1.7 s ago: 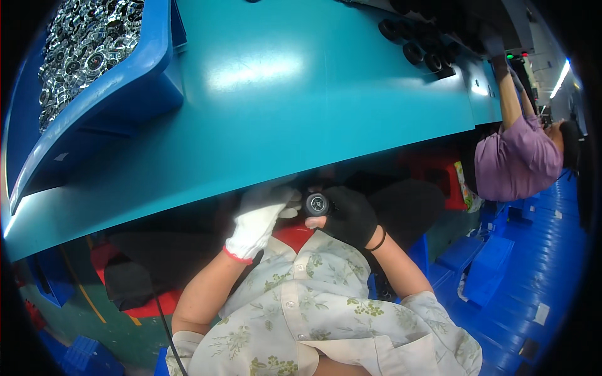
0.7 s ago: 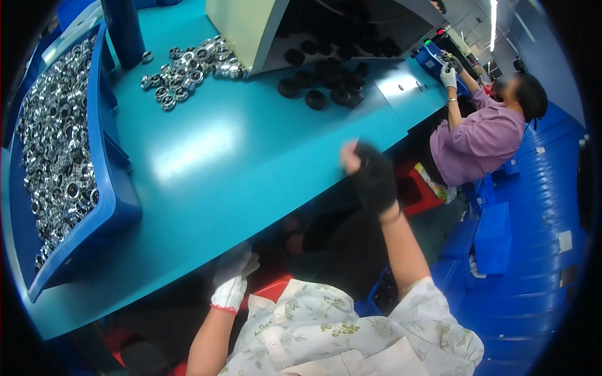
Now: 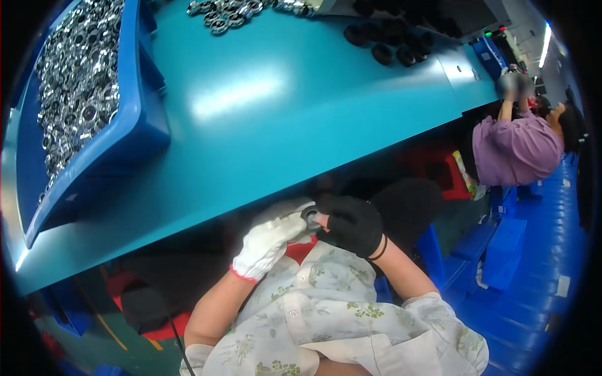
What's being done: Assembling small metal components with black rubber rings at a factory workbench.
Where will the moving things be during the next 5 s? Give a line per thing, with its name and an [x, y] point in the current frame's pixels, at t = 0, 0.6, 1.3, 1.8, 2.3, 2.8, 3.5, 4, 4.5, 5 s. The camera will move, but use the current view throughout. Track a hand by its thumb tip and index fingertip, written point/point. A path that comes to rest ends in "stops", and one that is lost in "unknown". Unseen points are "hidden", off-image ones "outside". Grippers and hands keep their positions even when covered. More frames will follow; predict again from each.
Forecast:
black rubber ring: [311, 217] [306, 224] [306, 217] [305, 216] [299, 215] [301, 216] [306, 218] [296, 216] hidden hidden
chrome metal hub: hidden hidden hidden hidden [297, 9] [309, 53] [313, 224] [306, 221] hidden hidden
left hand: [298, 220]/[307, 207] [298, 230]/[303, 210] [295, 224]/[299, 207] [292, 219]/[301, 203] [293, 216]/[295, 198] [295, 217]/[298, 201] [298, 226]/[302, 208] [308, 233]/[292, 198] [290, 219]/[281, 198] [288, 213]/[283, 215]
right hand: [327, 225]/[320, 216] [321, 237]/[315, 211] [313, 232]/[313, 200] [312, 233]/[310, 200] [314, 35]/[307, 18] [312, 61]/[312, 44] [319, 231]/[318, 218] [308, 232]/[303, 210] [288, 219]/[285, 211] [286, 223]/[284, 214]

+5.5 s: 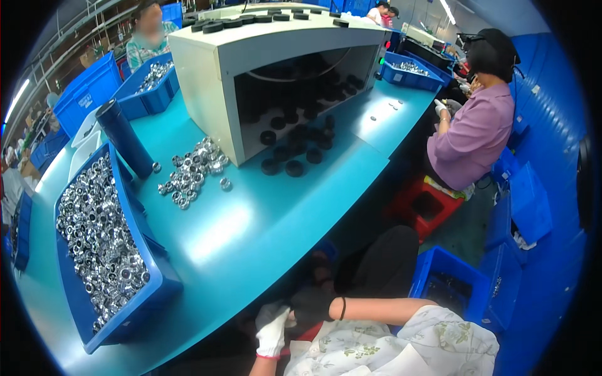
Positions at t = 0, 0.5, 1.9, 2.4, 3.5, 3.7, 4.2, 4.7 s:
right hand: [298, 317]/[298, 313] [299, 312]/[303, 308] [299, 318]/[307, 307] [300, 318]/[303, 310] [300, 319]/[310, 309] [301, 316]/[314, 309] [298, 304]/[310, 313] [302, 312]/[299, 300]

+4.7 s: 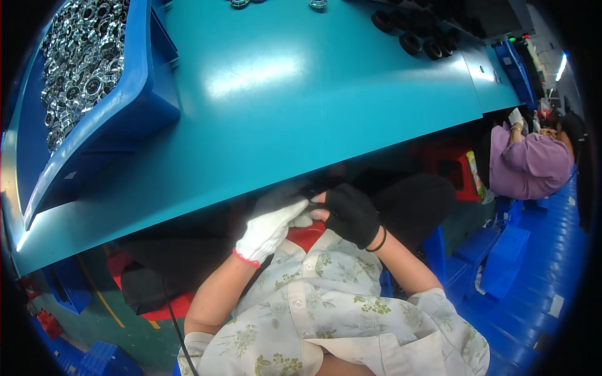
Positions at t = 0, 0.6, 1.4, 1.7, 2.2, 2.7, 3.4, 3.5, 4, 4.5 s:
black rubber ring: [410, 43] [410, 43] [410, 43] [410, 43] [392, 133] [335, 218] [321, 206] [321, 206] [327, 211] hidden
left hand: [303, 204]/[306, 188] [307, 211]/[308, 191] [280, 190]/[276, 176] [296, 190]/[293, 177] [298, 197]/[297, 181] [299, 197]/[298, 180] [304, 206]/[313, 198] [305, 207]/[314, 198] [322, 225]/[327, 202] [303, 200]/[302, 178]
right hand: [319, 213]/[323, 196] [322, 221]/[322, 196] [301, 186]/[305, 178] [395, 143]/[390, 130] [395, 154]/[397, 135] [355, 207]/[328, 217] [324, 221]/[332, 189] [324, 221]/[332, 189] [333, 226]/[332, 197] [321, 14]/[312, 3]

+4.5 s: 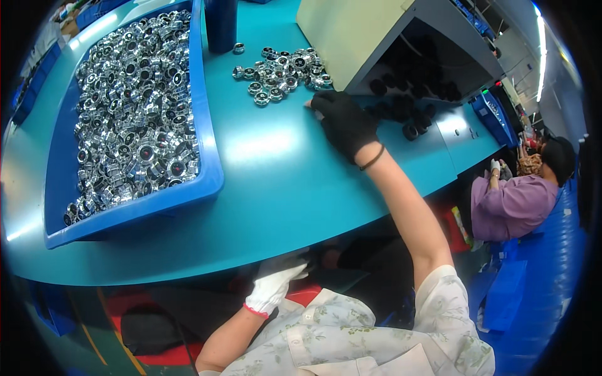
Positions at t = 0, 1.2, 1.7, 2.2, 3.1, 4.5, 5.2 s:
black rubber ring: hidden [317, 271] [318, 271] [323, 268] hidden [307, 262] [312, 269]
chrome metal hub: [311, 104] [325, 273] [321, 274] [325, 272] hidden [307, 263] [312, 270]
left hand: [304, 265]/[302, 248] [304, 269]/[314, 266] [307, 274]/[313, 266] [330, 274]/[325, 273] [322, 265]/[319, 266] [301, 267]/[303, 254] [302, 268]/[305, 259]
right hand: [320, 113]/[314, 102] [330, 280]/[330, 269] [329, 281]/[326, 271] [326, 280]/[321, 265] [321, 269]/[325, 261] [315, 268]/[325, 274] [315, 284]/[315, 268]

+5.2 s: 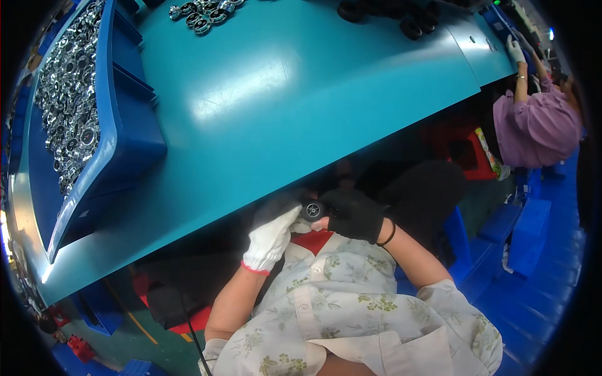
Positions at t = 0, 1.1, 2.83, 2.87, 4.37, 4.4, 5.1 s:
black rubber ring: [313, 211] [307, 200] hidden hidden hidden hidden hidden
chrome metal hub: [313, 211] [307, 200] hidden hidden hidden hidden hidden
black rubber ring: [411, 29] [411, 29] [316, 216] [315, 216] [306, 212] [304, 210] [315, 212]
chrome metal hub: hidden hidden hidden hidden [256, 72] [262, 85] [328, 212]
left hand: [301, 210]/[306, 198] [295, 200]/[294, 190] [302, 214]/[313, 206] [302, 215]/[313, 207] [310, 206]/[310, 189] [309, 205]/[309, 188] [306, 210]/[319, 206]
right hand: [318, 228]/[318, 207] [325, 191]/[328, 209] [325, 231]/[326, 194] [325, 231]/[326, 195] [268, 82]/[265, 66] [275, 93]/[271, 76] [333, 221]/[332, 203]

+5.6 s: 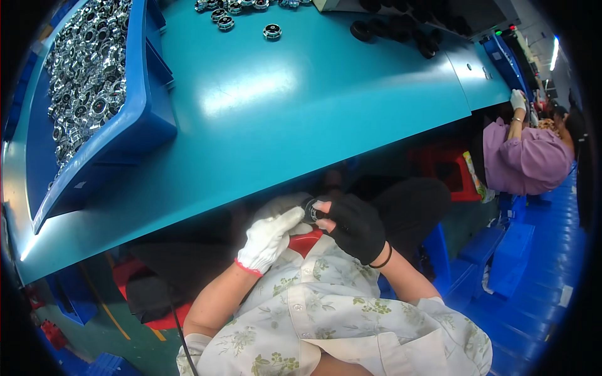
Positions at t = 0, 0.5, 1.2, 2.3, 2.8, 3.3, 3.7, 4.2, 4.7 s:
black rubber ring: [310, 210] [309, 211] [298, 209] [300, 210] [302, 208] [300, 211] [301, 211] [310, 215] [313, 213]
chrome metal hub: [316, 212] [310, 213] [303, 209] [305, 214] [308, 212] [305, 215] [308, 215] [311, 214] [313, 211]
left hand: [301, 212]/[312, 204] [313, 224]/[309, 209] [306, 216]/[304, 203] [307, 221]/[300, 192] [309, 219]/[299, 190] [307, 219]/[300, 193] [308, 219]/[303, 196] [309, 222]/[306, 196] [301, 217]/[303, 193]
right hand: [324, 222]/[321, 206] [317, 226]/[315, 199] [309, 223]/[312, 208] [309, 228]/[313, 214] [309, 226]/[317, 214] [308, 230]/[315, 216] [305, 231]/[313, 217] [315, 226]/[318, 213] [310, 225]/[324, 217]

